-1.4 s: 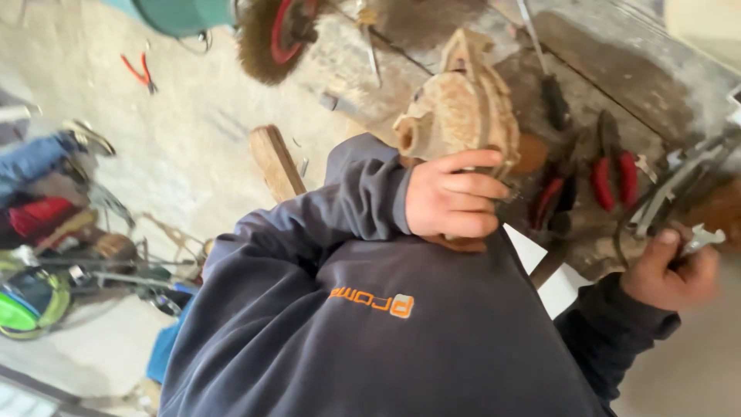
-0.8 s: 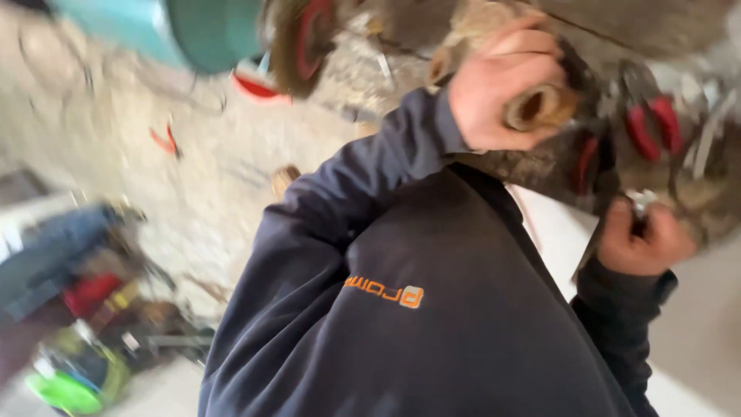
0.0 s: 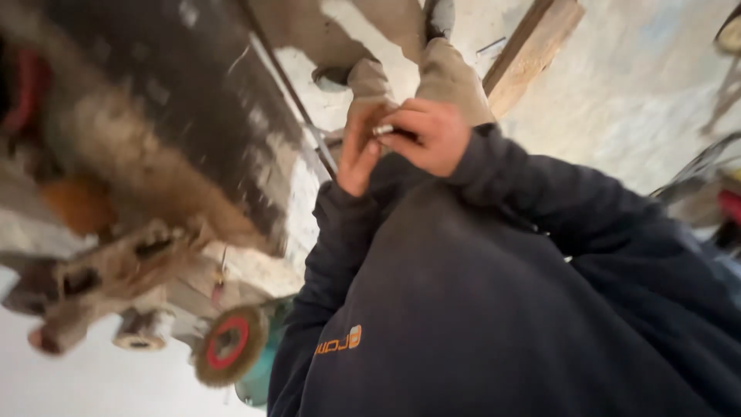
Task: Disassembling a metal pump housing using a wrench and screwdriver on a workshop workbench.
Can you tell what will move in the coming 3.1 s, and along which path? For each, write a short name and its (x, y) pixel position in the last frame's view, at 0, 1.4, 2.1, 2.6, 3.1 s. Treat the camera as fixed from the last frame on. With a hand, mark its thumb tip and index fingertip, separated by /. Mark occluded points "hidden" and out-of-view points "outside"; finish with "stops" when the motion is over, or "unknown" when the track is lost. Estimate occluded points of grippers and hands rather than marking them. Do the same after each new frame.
small silver wrench: (383, 129) outside outside outside hidden
left hand: (381, 149)/(375, 112) outside outside outside (366, 52)/(359, 47)
right hand: (388, 144)/(385, 131) outside outside outside outside

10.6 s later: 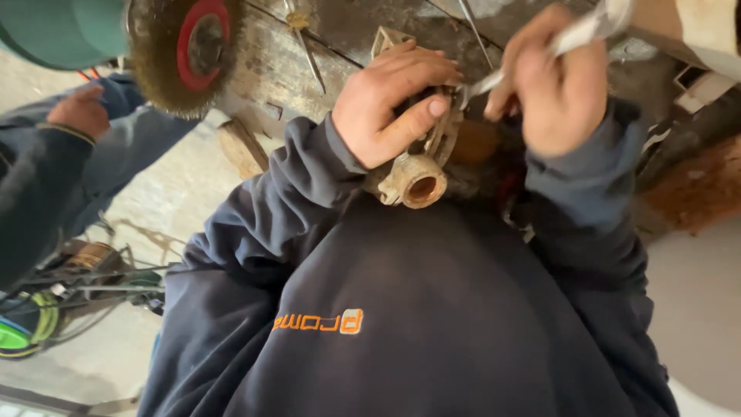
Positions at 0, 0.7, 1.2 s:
metal pump housing: (419, 133) (435, 117) (456, 109)
longer silver wrench: (544, 54) (560, 35) hidden
left hand: (439, 104)/(451, 75) (478, 69)/(488, 45) (526, 50)/(538, 51)
right hand: (530, 64)/(516, 54) (597, 39)/(573, 24) (552, 73)/(545, 43)

